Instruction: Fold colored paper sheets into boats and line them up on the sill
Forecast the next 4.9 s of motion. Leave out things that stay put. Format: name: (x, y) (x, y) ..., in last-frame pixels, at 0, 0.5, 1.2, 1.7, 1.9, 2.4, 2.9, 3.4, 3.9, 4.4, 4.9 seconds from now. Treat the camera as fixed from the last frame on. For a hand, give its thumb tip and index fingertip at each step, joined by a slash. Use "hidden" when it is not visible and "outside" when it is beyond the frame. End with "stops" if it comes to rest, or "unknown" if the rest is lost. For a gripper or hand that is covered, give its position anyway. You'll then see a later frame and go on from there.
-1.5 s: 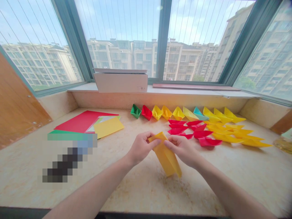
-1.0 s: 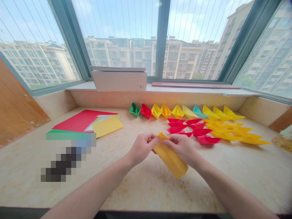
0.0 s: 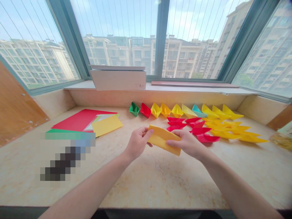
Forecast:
yellow folded paper sheet: (165, 140) (166, 133) (165, 135) (165, 141) (166, 142) (164, 140) (164, 136) (164, 135) (162, 134) (163, 133) (165, 134)
left hand: (155, 130)/(155, 133) (154, 128)/(155, 131) (154, 129)/(156, 131) (155, 135)/(153, 142) (156, 134)/(157, 136) (156, 133)/(156, 136) (152, 130)/(153, 126) (157, 134)/(152, 124) (156, 130)/(148, 121) (154, 128)/(152, 129) (156, 131)/(156, 131)
right hand: (167, 142)/(166, 140) (172, 131)/(170, 127) (175, 126)/(170, 130) (171, 132)/(168, 133) (170, 135)/(168, 137) (170, 132)/(168, 131) (173, 128)/(171, 128) (173, 127)/(170, 130) (169, 131)/(169, 126) (170, 133)/(171, 127) (172, 131)/(170, 128)

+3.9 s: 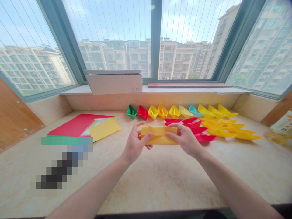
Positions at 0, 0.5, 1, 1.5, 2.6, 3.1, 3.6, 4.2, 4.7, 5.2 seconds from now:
yellow folded paper sheet: (159, 136) (160, 135) (162, 136) (162, 137) (162, 136) (162, 139) (165, 139) (164, 133) (168, 131) (169, 132)
left hand: (153, 132)/(145, 124) (151, 131)/(150, 132) (153, 133)/(153, 134) (150, 135)/(152, 133) (162, 147)/(159, 146) (166, 149)/(164, 155) (165, 151)/(162, 158) (163, 146)/(163, 154) (164, 146)/(162, 153) (164, 147)/(161, 156)
right hand: (166, 133)/(166, 128) (167, 135)/(168, 129) (169, 133)/(168, 129) (174, 134)/(170, 134) (170, 129)/(170, 120) (166, 134)/(164, 138) (177, 125)/(169, 129) (165, 135)/(160, 141) (162, 137)/(158, 140) (174, 125)/(168, 129)

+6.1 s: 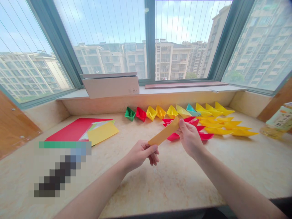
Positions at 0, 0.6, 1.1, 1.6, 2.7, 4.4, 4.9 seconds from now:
yellow folded paper sheet: (164, 133) (161, 143) (160, 137) (155, 138) (157, 143) (157, 158) (159, 158)
left hand: (160, 146)/(157, 156) (162, 150)/(161, 147) (162, 146)/(160, 154) (156, 140)/(156, 151) (158, 143)/(158, 137) (153, 138)/(159, 145) (154, 139)/(160, 147)
right hand: (181, 119)/(172, 123) (168, 128)/(164, 139) (161, 135)/(160, 143) (158, 141)/(163, 155) (156, 147)/(163, 155) (160, 145)/(153, 143) (162, 146)/(154, 146)

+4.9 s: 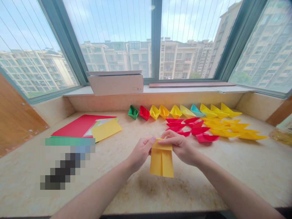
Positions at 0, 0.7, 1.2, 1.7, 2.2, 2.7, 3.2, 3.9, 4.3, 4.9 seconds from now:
yellow folded paper sheet: (162, 158) (163, 156) (162, 157) (161, 155) (160, 153) (160, 153) (160, 153) (166, 153) stops
left hand: (158, 138)/(164, 147) (156, 139)/(164, 143) (159, 140)/(163, 144) (158, 138)/(162, 142) (159, 138)/(159, 137) (158, 137)/(160, 139) stops
right hand: (166, 145)/(157, 145) (167, 143)/(160, 143) (166, 145)/(160, 145) (167, 144)/(159, 145) (167, 143)/(156, 141) (168, 145)/(157, 143) (168, 145)/(158, 144) (169, 142)/(163, 143) stops

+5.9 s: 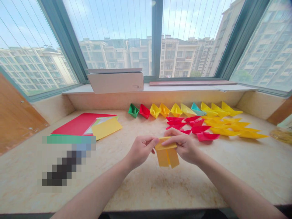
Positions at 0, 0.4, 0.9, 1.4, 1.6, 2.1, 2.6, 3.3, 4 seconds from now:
yellow folded paper sheet: (167, 152) (167, 153) (162, 154) (164, 156) (164, 157) (161, 158) (161, 157) (161, 149) (163, 151)
left hand: (160, 140)/(162, 147) (160, 140)/(162, 150) (161, 139)/(161, 147) (162, 143)/(160, 151) (163, 143)/(162, 151) (162, 141)/(161, 147) (162, 141)/(160, 149) (161, 140)/(159, 142) (161, 140)/(160, 141)
right hand: (170, 144)/(163, 147) (170, 145)/(163, 149) (169, 135)/(162, 127) (163, 140)/(161, 141) (163, 140)/(160, 142) (166, 141)/(160, 137) (164, 137)/(162, 145) (163, 137)/(162, 138) (163, 139)/(164, 142)

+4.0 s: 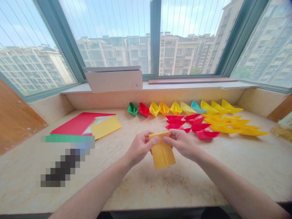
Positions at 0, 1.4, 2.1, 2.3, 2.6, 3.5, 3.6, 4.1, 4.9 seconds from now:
yellow folded paper sheet: (162, 150) (165, 142) (161, 146) (161, 147) (163, 146) (158, 146) (157, 146) (158, 141) (162, 139)
left hand: (160, 139)/(160, 140) (165, 146)/(165, 145) (162, 138)/(163, 142) (162, 140)/(163, 144) (160, 138)/(162, 145) (154, 133)/(159, 142) (151, 130)/(160, 141) (159, 134)/(157, 137) (162, 138)/(161, 139)
right hand: (162, 138)/(163, 141) (165, 134)/(164, 131) (165, 142)/(155, 139) (165, 141)/(158, 137) (163, 139)/(163, 127) (162, 143)/(154, 139) (162, 143)/(153, 140) (162, 138)/(158, 130) (164, 133)/(162, 129)

